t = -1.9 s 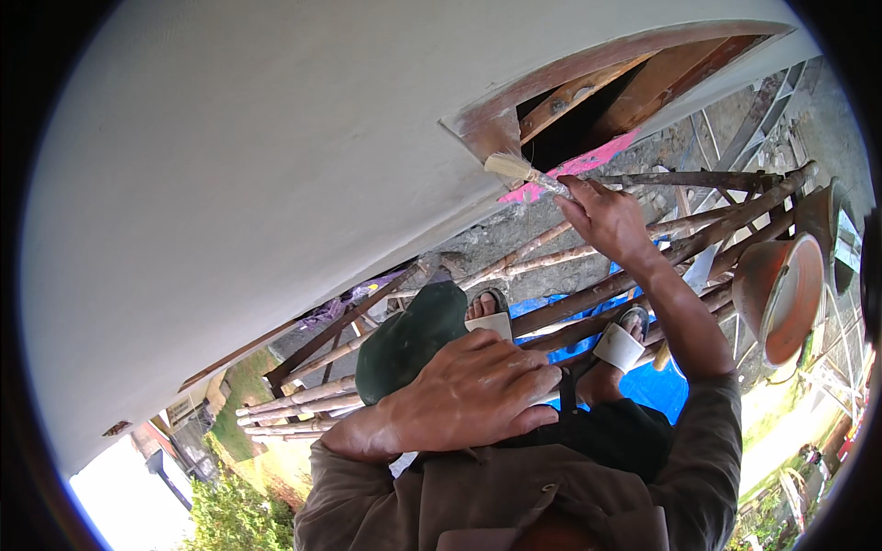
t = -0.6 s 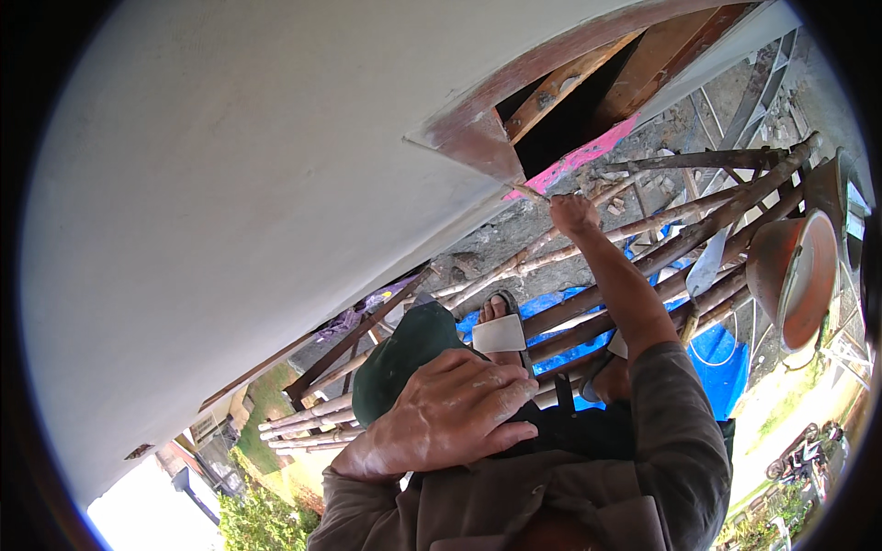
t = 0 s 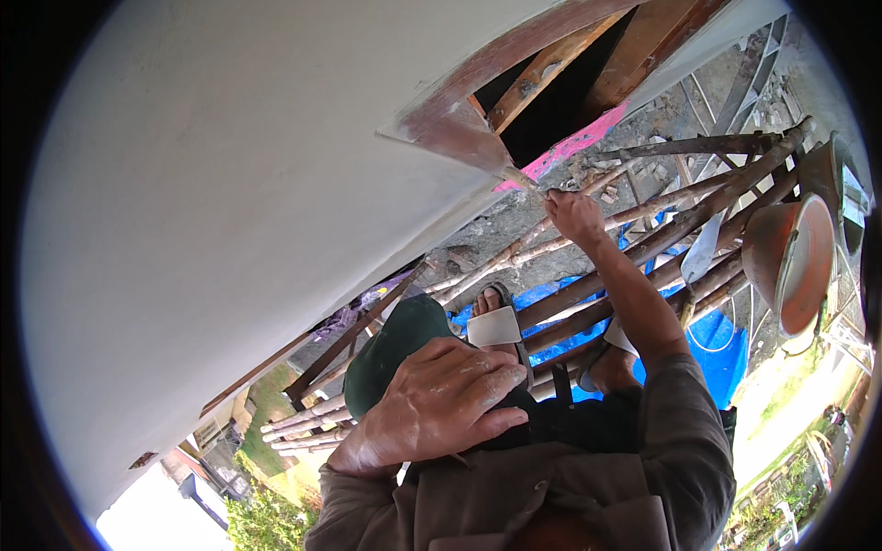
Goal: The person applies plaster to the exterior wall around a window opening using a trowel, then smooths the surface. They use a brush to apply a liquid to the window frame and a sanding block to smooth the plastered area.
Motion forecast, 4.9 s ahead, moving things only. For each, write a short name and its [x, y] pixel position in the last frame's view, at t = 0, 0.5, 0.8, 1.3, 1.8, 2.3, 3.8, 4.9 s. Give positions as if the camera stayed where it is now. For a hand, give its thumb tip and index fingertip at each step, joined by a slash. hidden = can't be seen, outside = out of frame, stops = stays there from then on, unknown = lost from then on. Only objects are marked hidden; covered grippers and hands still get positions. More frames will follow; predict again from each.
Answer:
paintbrush with pale bristles: [528, 185] [532, 185] [699, 151] [805, 281] [639, 158] [525, 140] [531, 134] [681, 37]
small metal putty knife: hidden hidden hidden hidden hidden [531, 384] [507, 368] [540, 346]
left hand: [519, 423]/[518, 376] [524, 420]/[528, 371] [537, 392]/[538, 348] [548, 330]/[536, 294] [564, 370]/[552, 329] [545, 396]/[540, 358] [523, 387]/[521, 346] [541, 355]/[534, 319]
right hand: [544, 201]/[551, 201] [547, 200]/[555, 196] [721, 189]/[725, 177] [807, 301]/[810, 304] [671, 181]/[685, 167] [592, 166]/[611, 134] [612, 184]/[579, 130] [721, 101]/[719, 44]

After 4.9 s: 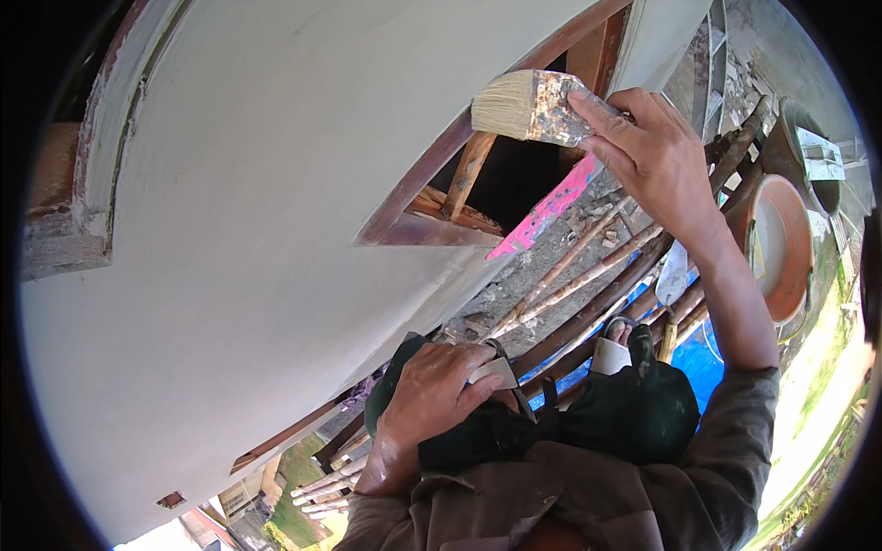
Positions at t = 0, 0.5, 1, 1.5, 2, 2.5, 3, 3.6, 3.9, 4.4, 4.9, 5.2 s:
paintbrush with pale bristles: [546, 107] [674, 24] [749, 142] [782, 248] [614, 22] [603, 64] [598, 119] [627, 45] [633, 61] [640, 23] [623, 93] [610, 87]
small metal putty knife: [495, 375] [521, 367] [414, 334] [446, 310] hidden hidden hidden hidden hidden hidden hidden hidden
left hand: [497, 381]/[487, 354] [502, 372]/[493, 346] [433, 329]/[429, 304] [471, 308]/[466, 287] [500, 348]/[489, 339] [495, 350]/[484, 340] [492, 350]/[481, 342] [501, 351]/[492, 345] [503, 340]/[493, 336] stops
right hand: [596, 144]/[576, 97] [696, 57]/[691, 31] [762, 183]/[763, 160] [786, 274]/[787, 264] [609, 55]/[615, 38] [601, 92]/[603, 81] [596, 137]/[590, 132] [634, 84]/[629, 64] [638, 87]/[629, 76] [648, 58]/[641, 40] [629, 118]/[625, 104] [616, 114]/[612, 101]

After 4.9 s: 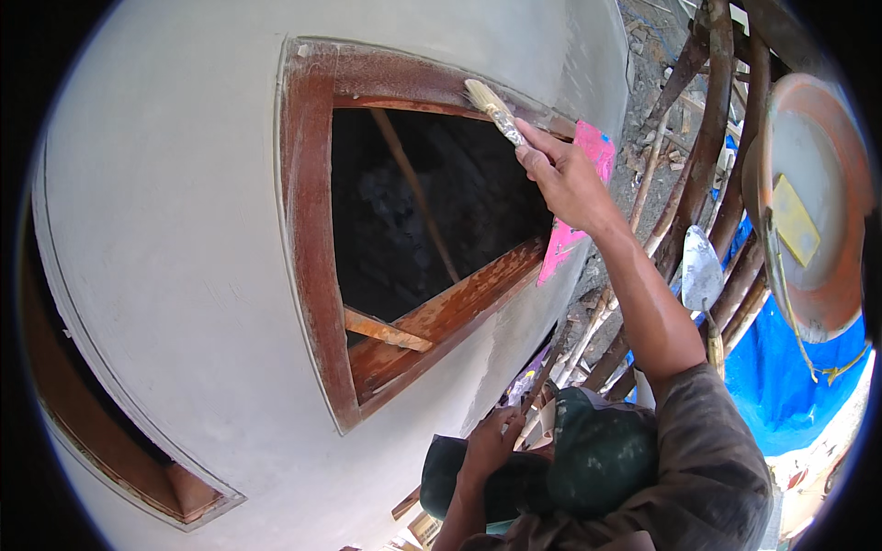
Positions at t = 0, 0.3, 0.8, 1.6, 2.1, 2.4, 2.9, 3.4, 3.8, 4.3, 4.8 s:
paintbrush with pale bristles: [500, 116] [489, 112] [536, 129] [570, 134] [548, 119] [532, 112] [415, 96] [483, 101] [339, 80] [490, 103] [468, 93]
left hand: [519, 419]/[516, 413] [521, 419]/[516, 413] [520, 419]/[518, 413] [523, 421]/[519, 416] [525, 416]/[522, 411] [527, 412]/[523, 405] [531, 406]/[527, 399] [532, 399]/[528, 390] [532, 398]/[528, 389] [531, 403]/[528, 392] [533, 404]/[529, 396]
right hand: [522, 150]/[518, 121] [513, 146]/[509, 120] [552, 157]/[547, 132] [574, 147]/[570, 130] [559, 137]/[555, 131] [548, 132]/[541, 124] [460, 145]/[449, 104] [508, 145]/[504, 106] [405, 132]/[398, 69] [517, 147]/[516, 113] [498, 132]/[492, 95]

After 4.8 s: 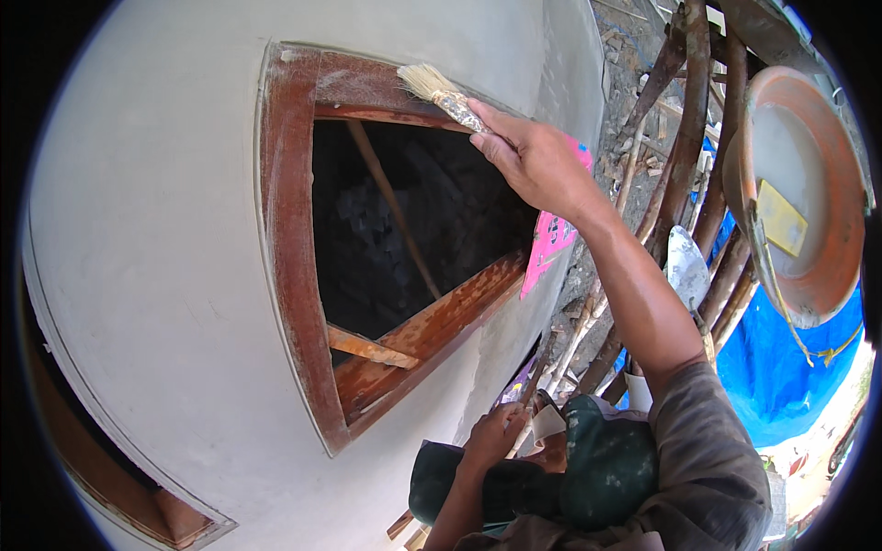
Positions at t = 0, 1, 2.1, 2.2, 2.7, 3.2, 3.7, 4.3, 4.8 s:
paintbrush with pale bristles: [451, 102] [508, 145] [819, 163] [804, 159] [818, 181] hidden hidden [823, 257] [823, 257]
wooden float with yellow sponge pad: [781, 218] [781, 218] [781, 218] [781, 218] [781, 218] [769, 191] [786, 200] hidden hidden
left hand: [525, 416]/[520, 408] [520, 428]/[517, 423] [525, 408]/[518, 393] [520, 405]/[513, 389] [514, 410]/[508, 396] [524, 398]/[517, 382] [539, 399]/[533, 384] [537, 404]/[533, 382] [534, 409]/[528, 386]
right hand: [480, 140]/[474, 104] [525, 173]/[526, 145] [823, 187]/[823, 161] [811, 182]/[808, 168] [822, 195]/[819, 181] [761, 173]/[762, 161] [780, 174]/[790, 165] unknown

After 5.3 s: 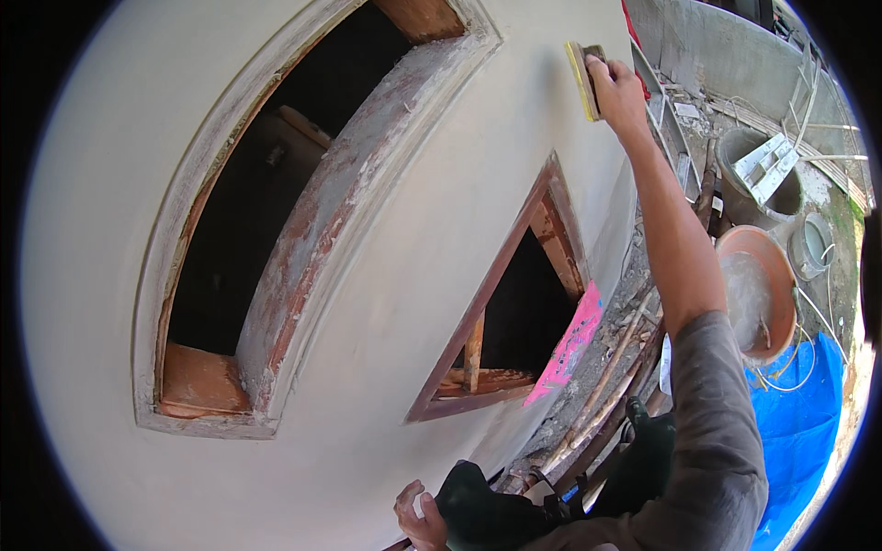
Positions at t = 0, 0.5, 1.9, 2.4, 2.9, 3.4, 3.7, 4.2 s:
wooden float with yellow sponge pad: [587, 80] [536, 118] [351, 461] [322, 435] [101, 386] [90, 278] [241, 50] outside
small metal putty knife: hidden hidden [429, 487] [432, 487] [442, 475] [441, 467] [438, 470] [437, 475]
left hand: [428, 492]/[420, 482] [428, 504]/[421, 497] [437, 481]/[431, 474] [441, 477]/[433, 469] [450, 469]/[444, 463] [450, 461]/[444, 455] stops
right hand: [595, 64]/[605, 79] [527, 113]/[536, 114] [373, 464]/[364, 442] [362, 458]/[336, 444] [137, 391]/[102, 366] [113, 282]/[120, 225] [232, 49]/[269, 19] outside

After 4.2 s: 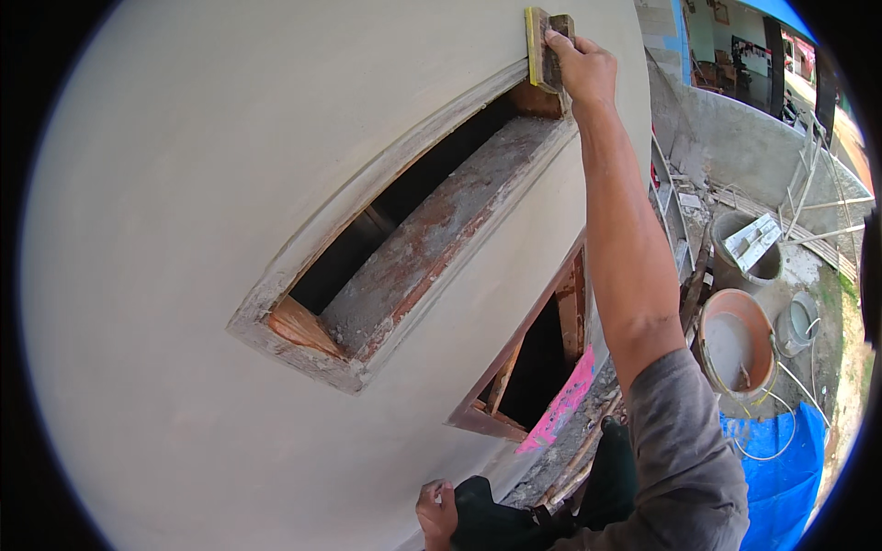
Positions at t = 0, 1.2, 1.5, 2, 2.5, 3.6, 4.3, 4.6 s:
wooden float with yellow sponge pad: [549, 50] [536, 49] [597, 125] [566, 69] [569, 55] [301, 189] [426, 78] [259, 187]
right hand: [532, 44]/[537, 52] [546, 31]/[550, 32] [591, 106]/[592, 117] [568, 66]/[577, 62] [571, 43]/[570, 39] [369, 169]/[339, 140] [437, 88]/[438, 57] [289, 209]/[306, 180]

